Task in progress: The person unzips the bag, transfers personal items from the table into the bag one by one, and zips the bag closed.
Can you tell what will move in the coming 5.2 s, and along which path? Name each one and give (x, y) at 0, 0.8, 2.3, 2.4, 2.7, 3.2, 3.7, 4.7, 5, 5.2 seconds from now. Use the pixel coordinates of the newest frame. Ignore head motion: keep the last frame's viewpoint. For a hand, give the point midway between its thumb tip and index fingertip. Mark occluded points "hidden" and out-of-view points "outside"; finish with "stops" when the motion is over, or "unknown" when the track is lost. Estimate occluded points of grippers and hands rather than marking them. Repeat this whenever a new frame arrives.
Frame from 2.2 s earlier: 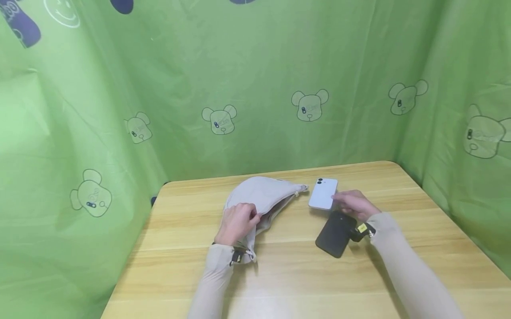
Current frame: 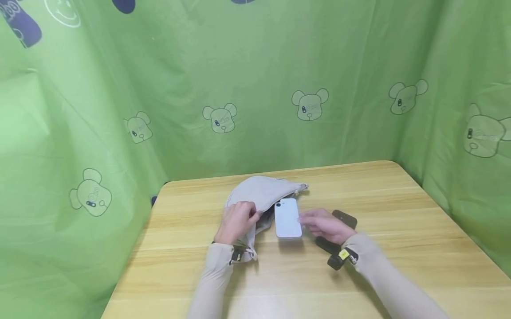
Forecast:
pale blue smartphone: (287, 218) (272, 211) hidden hidden hidden hidden hidden hidden hidden hidden
right hand: (308, 220) (292, 213) (275, 209) (275, 209) (276, 208) (283, 208) (311, 202) (357, 213) (357, 220) (355, 224)

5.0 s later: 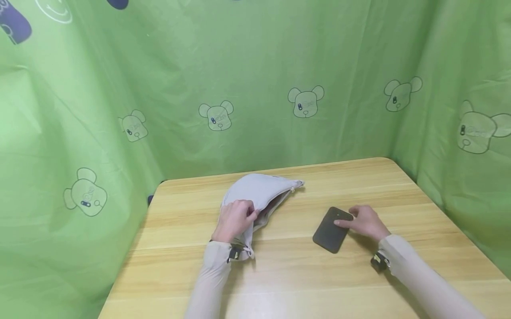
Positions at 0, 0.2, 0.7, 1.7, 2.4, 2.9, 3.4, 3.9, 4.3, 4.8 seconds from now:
black smartphone: (333, 229) (333, 230) (330, 230) (327, 225) (325, 224) (323, 221) (314, 217) (296, 221) (285, 223) (272, 215)
right hand: (353, 216) (351, 221) (349, 223) (347, 216) (345, 219) (343, 219) (334, 216) (317, 218) (306, 220) (294, 212)

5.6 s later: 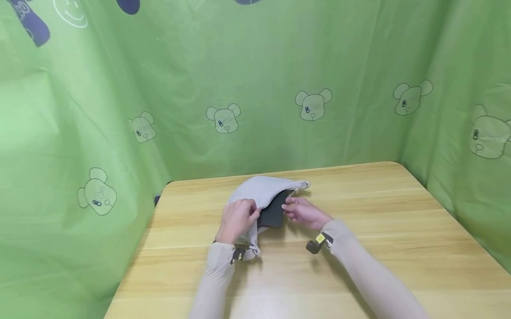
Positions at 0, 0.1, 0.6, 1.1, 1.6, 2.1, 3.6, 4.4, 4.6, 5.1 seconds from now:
light grey zippered bag: (259, 196) (260, 196) (259, 196) (260, 196) (259, 196) (257, 195) (257, 195) (253, 205) stops
left hand: (269, 211) (270, 211) (270, 211) (270, 211) (269, 210) (268, 210) (269, 211) (239, 206) (236, 211) (240, 212)
right hand: (295, 205) (293, 203) (286, 202) (281, 206) (279, 205) (276, 205) (275, 204) (307, 183) (309, 181) (306, 178)

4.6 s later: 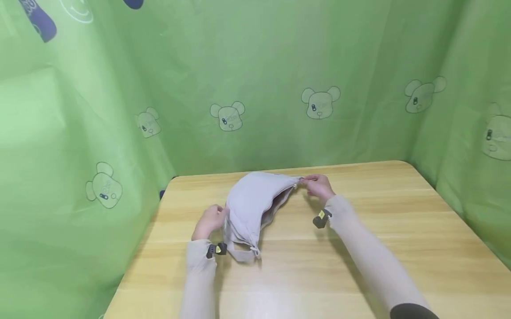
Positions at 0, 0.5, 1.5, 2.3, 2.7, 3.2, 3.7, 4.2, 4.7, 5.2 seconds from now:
light grey zippered bag: (255, 204) (256, 203) (272, 197) (278, 195) stops
left hand: (239, 208) (242, 209) (253, 199) (261, 184) (266, 182) (314, 210) (324, 214) (323, 217) (328, 220) (327, 219)
right hand: (313, 179) (310, 177) (331, 199) (334, 216) stops

